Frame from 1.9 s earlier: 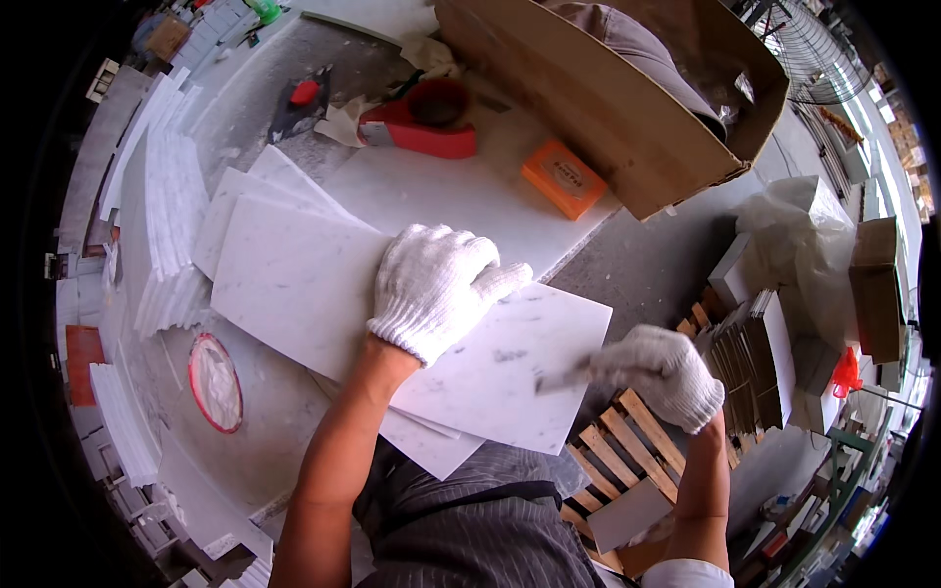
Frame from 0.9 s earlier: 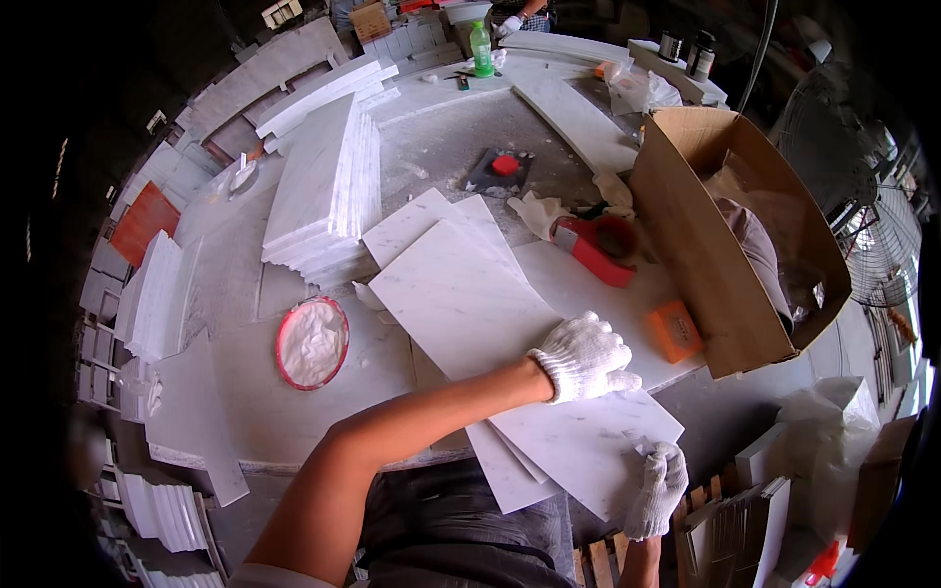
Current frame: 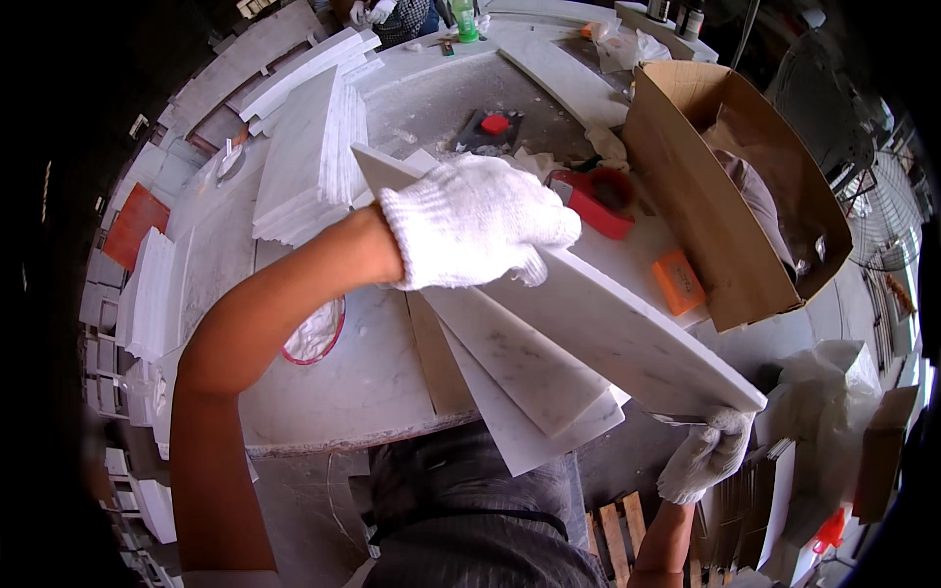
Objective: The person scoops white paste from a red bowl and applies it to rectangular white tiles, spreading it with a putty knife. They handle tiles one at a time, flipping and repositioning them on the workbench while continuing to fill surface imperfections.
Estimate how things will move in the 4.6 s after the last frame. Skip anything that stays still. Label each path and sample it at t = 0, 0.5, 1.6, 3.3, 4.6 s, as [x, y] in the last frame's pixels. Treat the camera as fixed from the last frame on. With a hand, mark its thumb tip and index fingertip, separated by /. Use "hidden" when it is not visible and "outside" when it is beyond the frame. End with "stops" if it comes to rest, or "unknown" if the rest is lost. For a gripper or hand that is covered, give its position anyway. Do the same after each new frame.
white marble tile: [566, 301] [540, 350] [516, 375] [535, 371] [550, 345]
metal putty knife blade: [685, 422] hidden [611, 465] [671, 435] [715, 467]
left hand: [530, 276]/[538, 247] [517, 347]/[568, 348] [499, 395]/[551, 393] [486, 366]/[554, 366] [498, 321]/[574, 333]
right hand: [704, 427]/[705, 425] [641, 471]/[658, 458] [634, 494]/[629, 468] [656, 471]/[662, 431] [738, 486]/[727, 468]

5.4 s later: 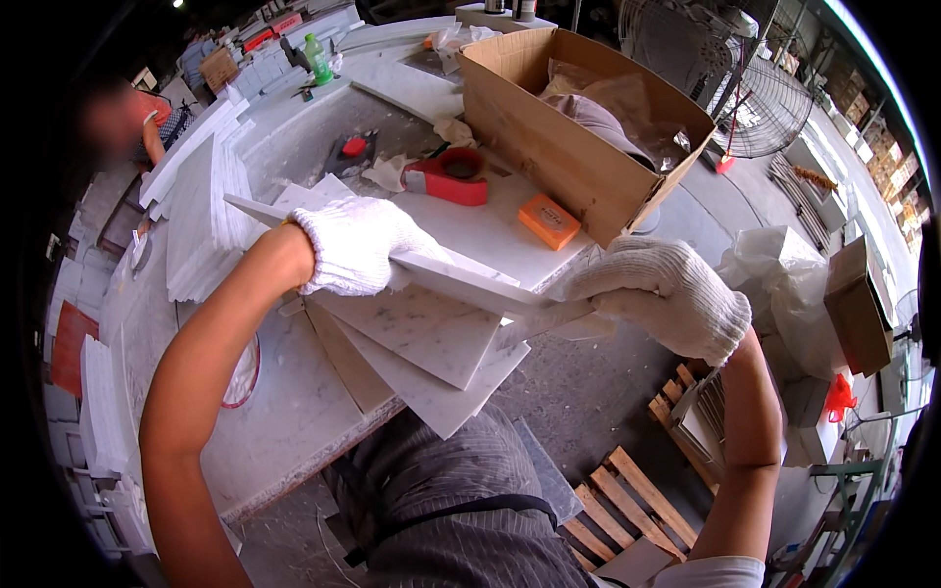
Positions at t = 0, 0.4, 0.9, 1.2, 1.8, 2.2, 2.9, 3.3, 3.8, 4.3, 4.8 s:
metal putty knife blade: [556, 316] [565, 325] [577, 319] [582, 309] [599, 269] [557, 293] [569, 318] [579, 315] [590, 375] [626, 334] [618, 353]
right hand: [611, 304]/[586, 286] [615, 307]/[590, 293] [634, 307]/[610, 291] [639, 313]/[618, 292] [643, 271]/[622, 249] [607, 287]/[585, 271] [625, 304]/[597, 293] [634, 311]/[613, 293] [644, 369]/[629, 345] [630, 346]/[639, 313] [637, 368]/[634, 340]

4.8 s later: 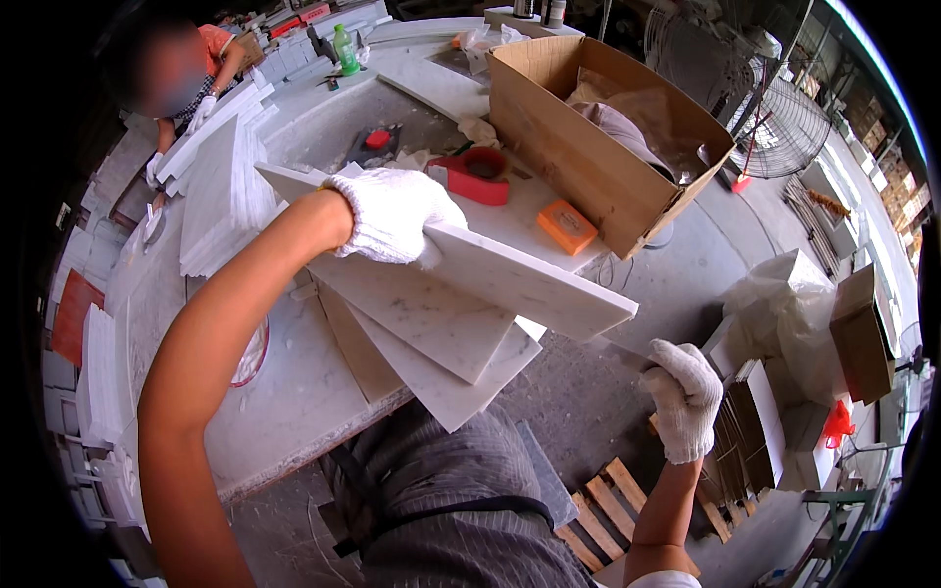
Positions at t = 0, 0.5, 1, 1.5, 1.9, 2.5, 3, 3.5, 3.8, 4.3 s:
white marble tile: [451, 257] [454, 256] [451, 254] [475, 236] [209, 305] [322, 462] [331, 450] [338, 449] [337, 449] [344, 465]
metal putty knife blade: [629, 357] [635, 338] [697, 323] [746, 345] [592, 366] [266, 358] [310, 278] [262, 352] [284, 266] [293, 314]
left hand: [413, 249]/[454, 240] [421, 251]/[452, 236] [424, 256]/[454, 239] [401, 229]/[429, 200] [193, 280]/[214, 233] [307, 474]/[306, 457] [309, 466]/[315, 460] [310, 460]/[318, 463] [309, 459]/[320, 462] [320, 475]/[326, 478]
right hand: [646, 373]/[646, 344] [655, 362]/[656, 340] [693, 339]/[712, 313] [708, 351]/[709, 332] [654, 267]/[640, 237] [277, 350]/[276, 350] [324, 277]/[323, 282] [268, 324]/[272, 332] [295, 255]/[296, 265] [301, 297]/[301, 304]

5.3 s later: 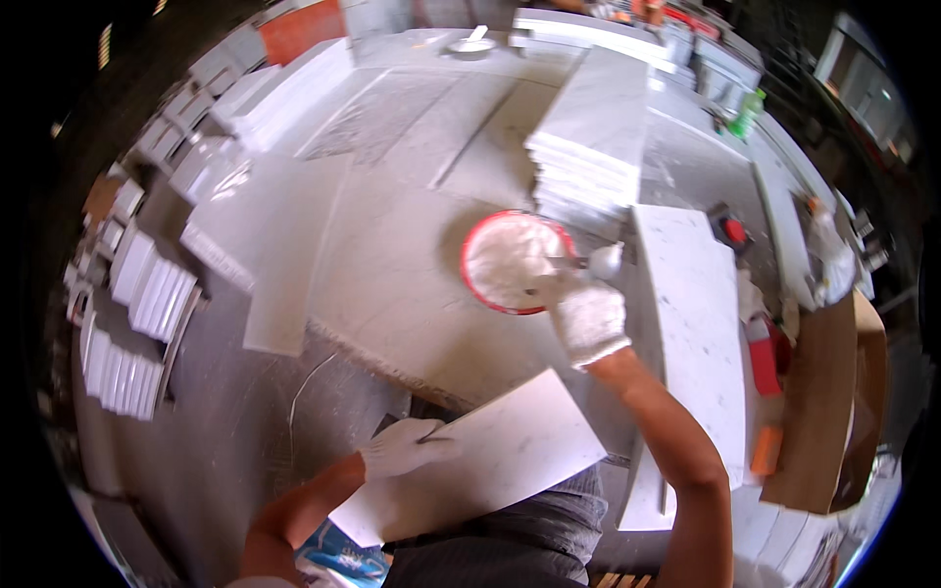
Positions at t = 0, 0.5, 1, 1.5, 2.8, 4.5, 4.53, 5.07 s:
white marble tile: [473, 460] [463, 454] [461, 449] [476, 454] [488, 484] [475, 468] [468, 462] [271, 300]
orange sanding block: [766, 450] [766, 441] [765, 432] [725, 410] [561, 401] [627, 369] [634, 363] [615, 378]
left hand: [454, 447]/[447, 443] [435, 441]/[440, 432] [440, 439]/[445, 432] [447, 445]/[446, 439] [467, 475]/[443, 463] [444, 467]/[439, 453] [433, 463]/[428, 451] [249, 243]/[263, 252]
right hand: [554, 297]/[548, 287] [769, 373]/[790, 355] [752, 446]/[781, 429] [721, 435]/[743, 385] [563, 422]/[545, 381] [620, 383]/[606, 344] [631, 379]/[619, 338] [647, 378]/[614, 355]

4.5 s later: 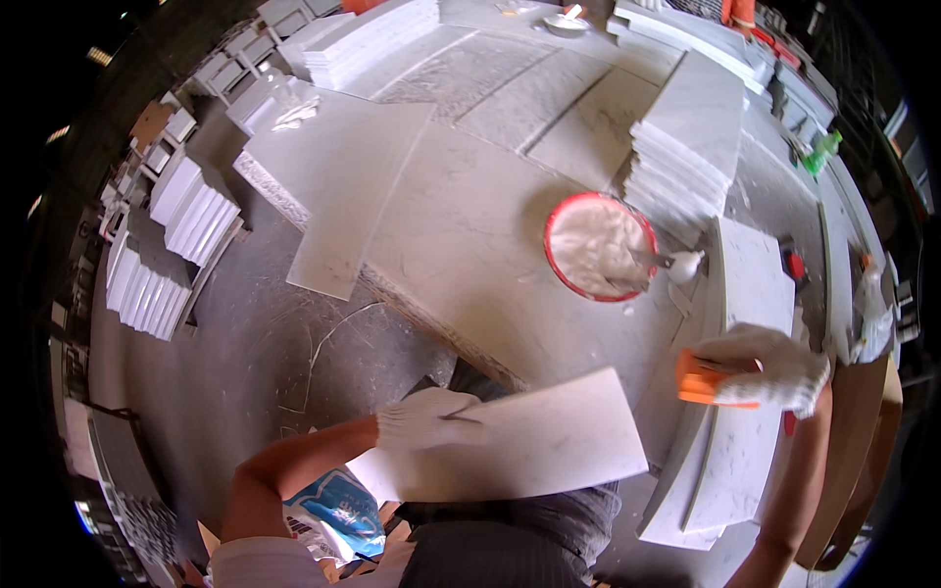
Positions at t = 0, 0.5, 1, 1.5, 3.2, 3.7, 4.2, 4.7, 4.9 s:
white marble tile: [504, 441] [340, 236] [346, 195] [341, 209] [364, 185] stops
orange sanding block: [718, 378] [681, 388] [714, 405] [704, 399] [774, 444] stops
small white squeeze bottle: [685, 266] [685, 266] [685, 266] [685, 266] [685, 266] [685, 266] [685, 266] [650, 313] [635, 345]
left hand: [478, 437]/[472, 422] [325, 167]/[338, 179] [341, 128]/[346, 131] [341, 149]/[325, 165] [704, 438]/[721, 398] [702, 431]/[717, 388] [621, 404]/[634, 387] [613, 396]/[624, 378] [611, 388]/[604, 346]
right hand: [710, 393]/[700, 350] [712, 396]/[679, 365] [745, 401]/[706, 382] [739, 409]/[692, 391] [758, 478]/[774, 438] [735, 470]/[779, 431] [667, 305]/[670, 275] [664, 320]/[659, 303] [630, 368]/[630, 346]

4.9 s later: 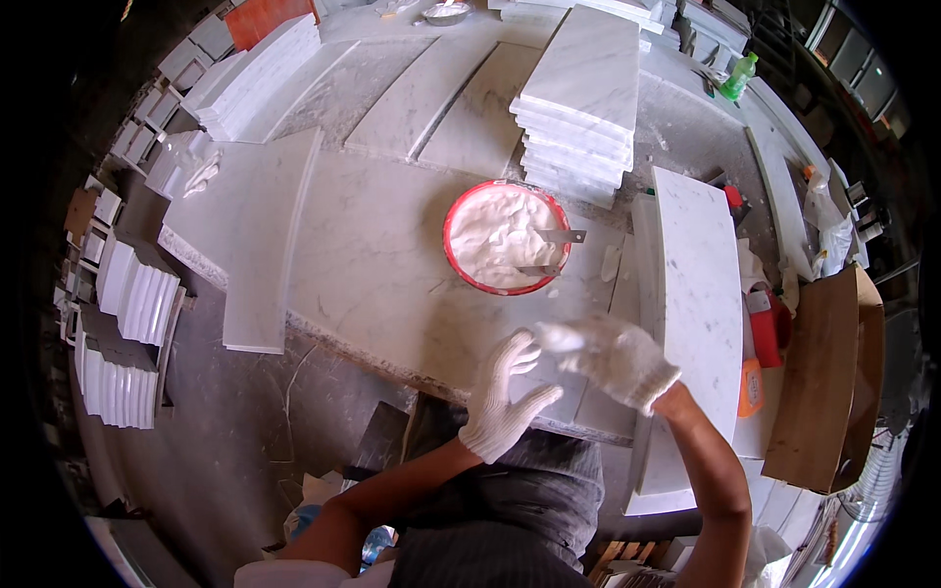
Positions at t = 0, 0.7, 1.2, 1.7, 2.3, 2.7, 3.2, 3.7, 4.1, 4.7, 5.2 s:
metal putty knife blade: [540, 270] [537, 267] [533, 277] [538, 275] [704, 342] [715, 342] [726, 338] [758, 348] [709, 353] [704, 332] [703, 333]
small white squeeze bottle: [559, 337] [464, 336] [469, 335] [471, 336] [505, 357] [563, 350] stops
left hand: [552, 380]/[535, 339] [482, 346]/[462, 327] [491, 348]/[467, 324] [490, 346]/[468, 327] [517, 372]/[513, 356] [574, 369]/[567, 344] [562, 366]/[562, 342] [574, 369]/[565, 343] stops
right hand: [565, 357]/[562, 333] [558, 268]/[554, 255] [556, 279]/[553, 269] [563, 275]/[555, 271] [729, 357]/[720, 348] [733, 359]/[727, 350] [739, 367]/[748, 350] [746, 382]/[739, 375] [712, 373]/[719, 341] [704, 358]/[709, 327] [702, 360]/[703, 328]

